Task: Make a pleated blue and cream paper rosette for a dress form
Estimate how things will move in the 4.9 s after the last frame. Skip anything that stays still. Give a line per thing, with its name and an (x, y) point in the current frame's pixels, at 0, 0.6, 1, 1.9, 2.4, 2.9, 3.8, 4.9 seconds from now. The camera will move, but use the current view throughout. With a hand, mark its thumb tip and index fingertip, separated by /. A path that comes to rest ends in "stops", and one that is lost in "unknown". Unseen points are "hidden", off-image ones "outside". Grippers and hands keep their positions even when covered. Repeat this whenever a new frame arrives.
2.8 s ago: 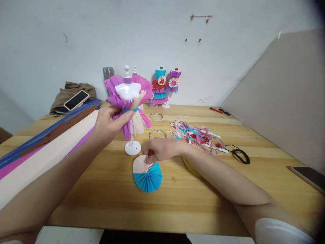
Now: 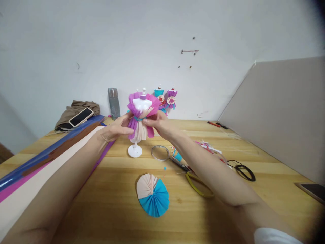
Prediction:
white dress form in purple and cream paper dress: (140, 119) (142, 122) (141, 121) (141, 121) (143, 120) (146, 121) stops
pleated blue and cream paper rosette: (153, 195) (153, 195) (153, 195) (153, 195) (153, 195) (153, 195) (153, 195) (158, 180)
left hand: (136, 131)/(144, 114) (143, 124)/(142, 122) (143, 123)/(141, 121) (143, 123)/(142, 123) (146, 122)/(146, 117) (145, 125)/(147, 113) (143, 127)/(146, 120) (165, 173)/(166, 176)
right hand: (139, 122)/(139, 118) (141, 124)/(141, 120) (142, 129)/(141, 121) (148, 125)/(148, 123) (144, 122)/(143, 118) (146, 121)/(146, 119) (156, 152)/(154, 153) (165, 167)/(163, 162)

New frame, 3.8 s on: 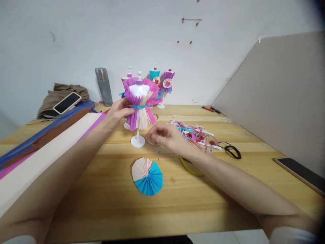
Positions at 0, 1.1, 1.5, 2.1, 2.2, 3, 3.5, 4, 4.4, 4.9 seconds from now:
pleated blue and cream paper rosette: (147, 176) (153, 164) (155, 158) (157, 165) (157, 164) (157, 163) (157, 163) (158, 163) (160, 157) (159, 151)
left hand: (135, 110)/(139, 103) (159, 156)/(160, 159) (164, 149)/(162, 153) (164, 153)/(163, 155) (163, 153)/(163, 155) (168, 157)/(165, 156) (167, 162)/(164, 158) (168, 162)/(164, 158) (156, 144)/(162, 149) (157, 147)/(161, 148)
right hand: (150, 137)/(148, 138) (159, 151)/(157, 146) (168, 155)/(169, 149) (172, 158)/(169, 162) (174, 161)/(171, 163) (168, 158)/(170, 154) (170, 155)/(166, 151) (166, 156)/(170, 162) (169, 148)/(170, 155) (169, 145)/(170, 151)

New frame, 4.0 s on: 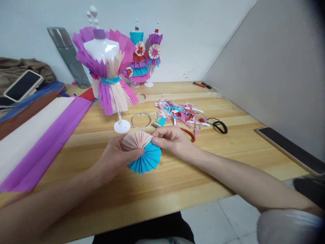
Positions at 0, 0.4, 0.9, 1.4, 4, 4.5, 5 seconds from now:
pleated blue and cream paper rosette: (141, 150) (143, 144) (142, 137) (138, 142) (142, 143) stops
left hand: (151, 149)/(147, 145) (135, 130)/(146, 134) (137, 133)/(144, 133) (143, 139)/(143, 139) (147, 141)/(148, 139) (147, 140)/(148, 142) (147, 143)/(147, 144)
right hand: (148, 142)/(154, 148) (151, 133)/(155, 140) (152, 129)/(154, 136) (156, 129)/(150, 136) unknown

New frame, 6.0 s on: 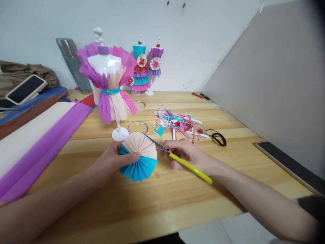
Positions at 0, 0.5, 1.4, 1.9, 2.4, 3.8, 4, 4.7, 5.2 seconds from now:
pleated blue and cream paper rosette: (138, 156) (137, 156) (136, 160) (137, 164) (139, 168) (138, 172) (137, 173) (136, 177) (132, 160)
yellow-handled scissors: (178, 159) (178, 160) (181, 162) (183, 164) hidden hidden (180, 164) (181, 169) (180, 168)
left hand: (143, 155)/(143, 153) (142, 156)/(143, 154) (141, 161)/(141, 161) (144, 166)/(146, 161) (146, 169)/(148, 165) (147, 176)/(148, 172) (146, 177)/(146, 173) (144, 182)/(143, 183) (137, 163)/(138, 160)
right hand: (163, 168)/(174, 160) (163, 171)/(176, 161) (170, 175)/(176, 166) (174, 177)/(174, 168) unknown

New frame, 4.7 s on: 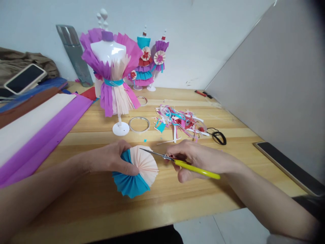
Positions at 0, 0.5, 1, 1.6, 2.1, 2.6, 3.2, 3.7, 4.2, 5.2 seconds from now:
pleated blue and cream paper rosette: (136, 171) (133, 154) (135, 152) (136, 154) (142, 132) (133, 136) (130, 135) (128, 134) (131, 136) (134, 140)
yellow-handled scissors: (182, 164) (180, 163) (176, 170) (176, 170) (176, 170) (175, 166) (182, 164) (185, 145) (171, 140) (171, 142)
left hand: (145, 176)/(143, 176) (138, 157)/(138, 154) (142, 158)/(138, 159) (141, 156)/(140, 154) (133, 136)/(141, 138) (136, 140)/(136, 136) (135, 139)/(134, 137) (133, 137)/(133, 135) (135, 141)/(135, 139) (136, 144)/(134, 147)
right hand: (171, 182)/(175, 169) (174, 163)/(163, 152) (158, 151)/(159, 151) (139, 150)/(154, 153) (149, 132)/(155, 139) (178, 156)/(167, 157) (184, 166)/(173, 160) (171, 147)/(169, 149) (164, 148)/(162, 145) (160, 151)/(163, 143)

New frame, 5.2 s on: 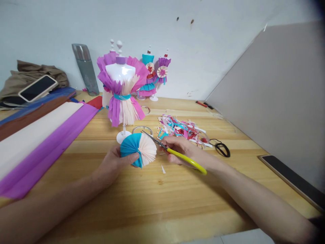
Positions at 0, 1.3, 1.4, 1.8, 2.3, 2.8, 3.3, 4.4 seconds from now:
pleated blue and cream paper rosette: (138, 150) (139, 152) (139, 152) (139, 153) (140, 155) (141, 157) (141, 156) (135, 144)
yellow-handled scissors: (176, 154) (181, 155) (181, 155) (182, 155) (182, 156) (180, 157) (179, 154) (165, 201)
left hand: (140, 154)/(138, 157) (141, 156)/(141, 150) (141, 156)/(141, 151) (141, 157)/(142, 152) (142, 159)/(143, 155) (143, 161)/(144, 158) (143, 160)/(144, 158) (132, 141)/(134, 145)
right hand: (165, 163)/(167, 154) (167, 163)/(175, 160) (168, 164)/(174, 160) (172, 166)/(174, 160) (172, 163)/(174, 161) (170, 167)/(175, 161) (165, 162)/(173, 159) (166, 196)/(156, 189)

